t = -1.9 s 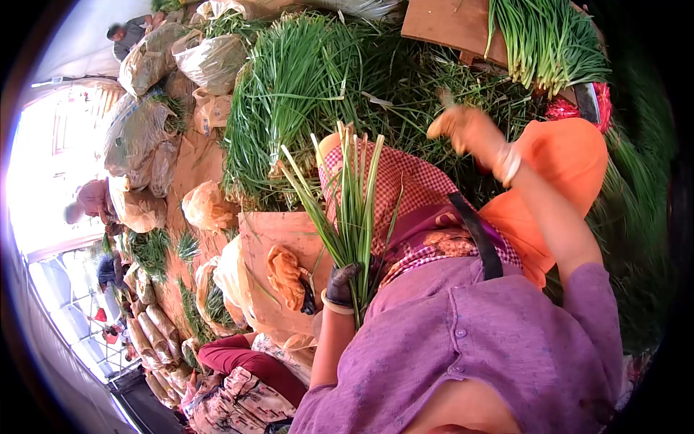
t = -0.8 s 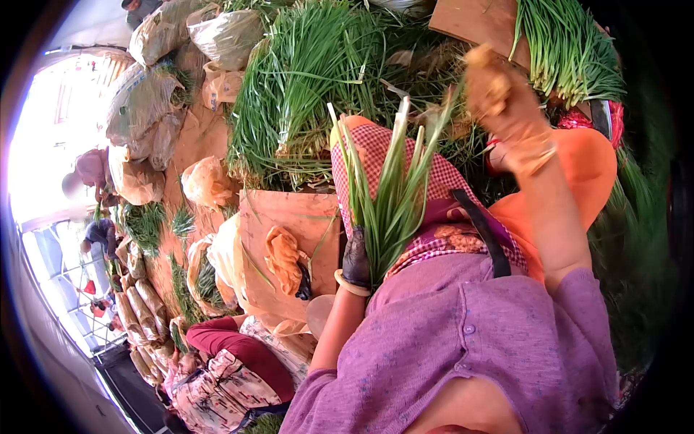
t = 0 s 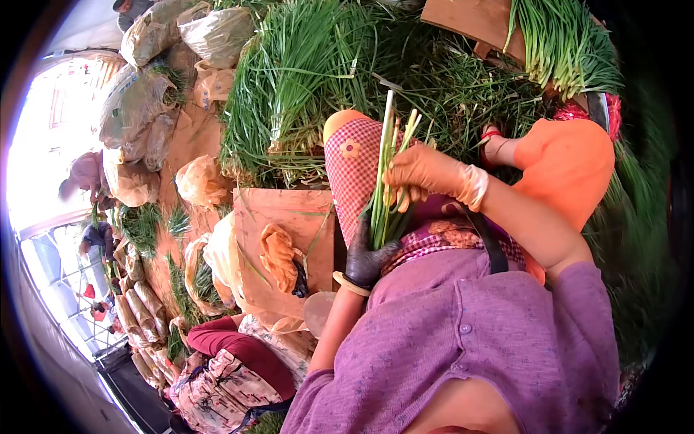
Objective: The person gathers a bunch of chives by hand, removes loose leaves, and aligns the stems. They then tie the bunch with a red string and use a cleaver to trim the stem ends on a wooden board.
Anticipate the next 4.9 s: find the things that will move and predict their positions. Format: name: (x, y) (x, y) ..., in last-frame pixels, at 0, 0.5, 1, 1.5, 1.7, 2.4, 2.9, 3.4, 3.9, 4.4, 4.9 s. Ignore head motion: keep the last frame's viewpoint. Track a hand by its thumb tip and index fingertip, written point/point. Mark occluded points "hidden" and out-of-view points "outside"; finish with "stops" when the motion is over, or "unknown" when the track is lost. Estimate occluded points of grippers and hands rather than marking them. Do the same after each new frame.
small handful of chives: (388, 190) (366, 195) (379, 190) (372, 199) (356, 208) (363, 190) (369, 188) (373, 192) (372, 176) (373, 175) (327, 184)
left hand: (395, 237)/(377, 203) (361, 242)/(362, 223) (380, 244)/(367, 217) (372, 243)/(366, 221) (351, 249)/(360, 234) (363, 232)/(369, 215) (381, 234)/(376, 213) (373, 233)/(380, 216) (377, 185)/(367, 148) (380, 154)/(370, 132) (312, 148)/(319, 138)
right hand: (386, 169)/(394, 185) (505, 114)/(495, 89) (409, 70)/(400, 84) (388, 112)/(382, 122) outside (450, 56)/(437, 65) (396, 106)/(396, 111) (402, 125)/(383, 125) (340, 129)/(333, 117) (384, 117)/(378, 121) outside

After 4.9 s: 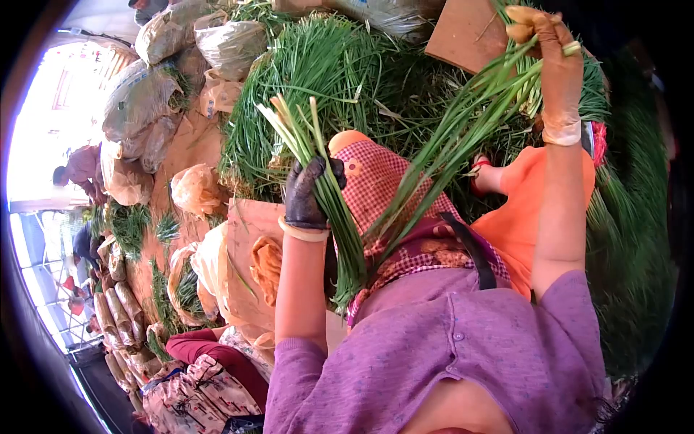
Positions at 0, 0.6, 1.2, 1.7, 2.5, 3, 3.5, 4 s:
small handful of chives: (331, 195) (343, 187) (407, 156) (576, 47) (554, 71) hidden hidden hidden
left hand: (321, 161)/(327, 153) (350, 152)/(342, 133) (385, 191)/(392, 189) (319, 200)/(323, 190) (346, 185)/(348, 174) (478, 45)/(469, 36) (419, 130)/(418, 131) (487, 40)/(476, 33)
right hand: (509, 31)/(490, 29) (492, 48)/(488, 49) outside/(472, 11) unknown

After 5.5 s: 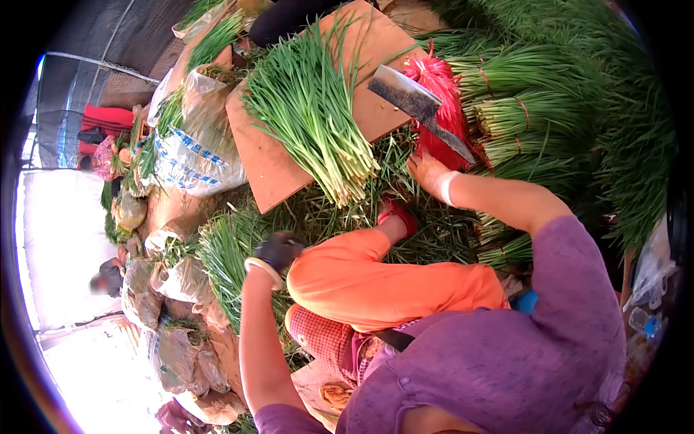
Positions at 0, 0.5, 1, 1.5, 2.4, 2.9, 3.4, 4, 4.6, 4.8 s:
large bunch of chives: (312, 114) (312, 114) (312, 114) (312, 114) (312, 114) (312, 114) (312, 114) (312, 114) (284, 102) (283, 106)
red string: hidden hidden hidden (412, 181) (434, 210) (371, 222) (299, 168) (292, 163) (293, 134) (288, 145)
left hand: (309, 246)/(309, 241) (392, 219)/(391, 205) (411, 196)/(404, 176) (410, 181)/(412, 178) (394, 251)/(393, 244) (313, 238)/(309, 235) (285, 165)/(281, 165) (283, 161)/(283, 164) (294, 136)/(294, 135) (289, 144)/(289, 143)
right hand: (423, 167)/(419, 160) (438, 171)/(430, 166) (443, 170)/(433, 166) (439, 171)/(431, 167) (405, 249)/(402, 243) (389, 216)/(385, 218) (387, 137)/(395, 138) (365, 86)/(367, 88) (285, 129)/(284, 125) (284, 139)/(287, 135)

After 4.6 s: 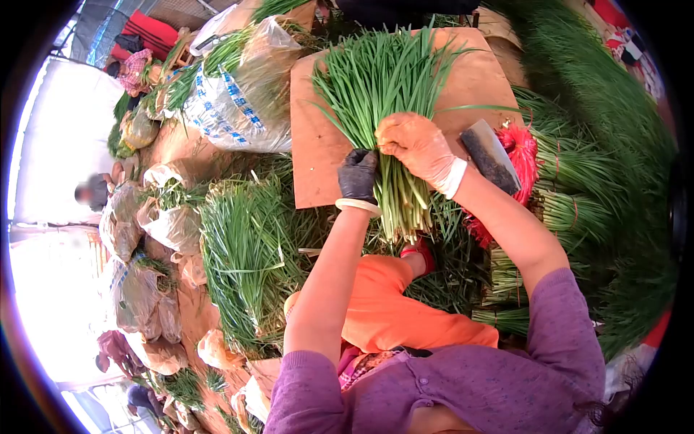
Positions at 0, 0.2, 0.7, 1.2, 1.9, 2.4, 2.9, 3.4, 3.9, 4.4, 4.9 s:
large bunch of chives: (388, 114) (381, 115) (380, 126) (380, 126) (380, 126) (380, 126) (380, 126) (380, 126) (380, 126) (380, 126) (387, 124)
red string: (380, 151) (365, 158) (368, 161) (388, 154) (386, 155) (380, 159) (392, 158) (390, 158) (389, 158) (388, 158) (396, 149)
left hand: (374, 150)/(373, 148) (364, 155)/(364, 153) (353, 160)/(356, 155) (361, 157)/(360, 153) (349, 164)/(349, 162) (360, 162)/(359, 159) (362, 162)/(360, 157) (359, 165)/(356, 162) (354, 159)/(356, 153) (355, 160)/(353, 153) (374, 141)/(373, 135)
right hand: (380, 146)/(381, 142) (366, 152)/(370, 148) (372, 152)/(375, 146) (380, 122)/(383, 117) (436, 140)/(444, 138) (372, 130)/(382, 122) (363, 123)/(354, 122) (362, 129)/(361, 128) (359, 165)/(357, 165) (376, 216)/(374, 210) (409, 147)/(402, 171)

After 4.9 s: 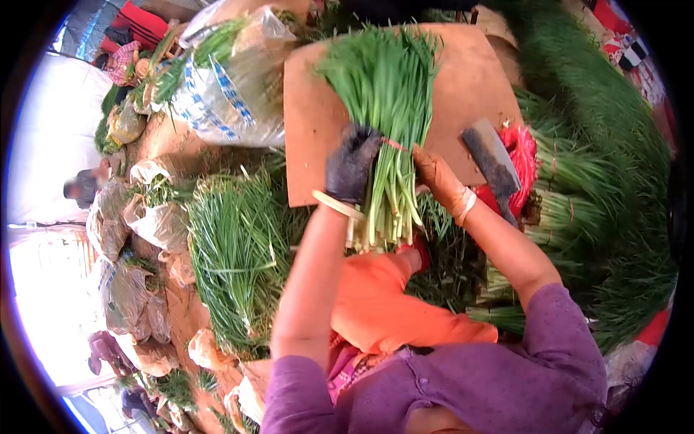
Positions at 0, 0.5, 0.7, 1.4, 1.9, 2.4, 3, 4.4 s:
large bunch of chives: (388, 119) (377, 114) (383, 110) (395, 131) (416, 137) (418, 168) (386, 39) (377, 108)
red string: (397, 145) (344, 164) (352, 169) (386, 189) (408, 197) (407, 237) (396, 160) (373, 148)
left hand: (375, 136)/(374, 130) (331, 150)/(325, 146) (368, 165)/(365, 159) (393, 149)/(362, 125) (412, 162)/(393, 144) (418, 193)/(407, 169) (350, 50)/(315, 3) (274, 102)/(272, 107)
right hand: (410, 144)/(401, 168) (361, 178)/(341, 133) (357, 180)/(339, 136) (430, 196)/(417, 193) (446, 191)/(434, 192) (448, 217)/(444, 227) (465, 60)/(452, 70) (440, 116)/(436, 127)

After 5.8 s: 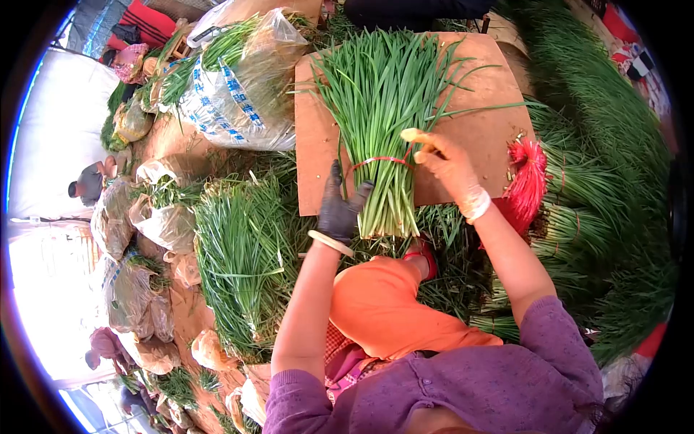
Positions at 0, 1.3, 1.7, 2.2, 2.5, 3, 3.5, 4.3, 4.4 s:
large bunch of chives: (383, 125) (399, 118) (399, 119) (398, 119) (397, 121) (405, 114) (403, 115) (415, 106) (417, 106)
red string: (382, 159) (362, 158) (359, 161) (359, 161) (357, 162) (358, 158) (352, 155) (375, 154) hidden
left hand: (379, 187)/(341, 158) (340, 188)/(335, 179) (324, 193)/(319, 189) (326, 190)/(317, 179) (336, 196)/(326, 185) (365, 187)/(353, 164) (396, 183)/(377, 163) (386, 178)/(344, 134) (380, 176)/(359, 141)
right hand: (415, 150)/(408, 138) (325, 126)/(324, 130) (326, 127)/(324, 131) (324, 126)/(323, 130) (324, 124)/(322, 130) (326, 116)/(322, 125) (327, 114)/(324, 124) (334, 122)/(331, 132) (339, 129)/(335, 137)

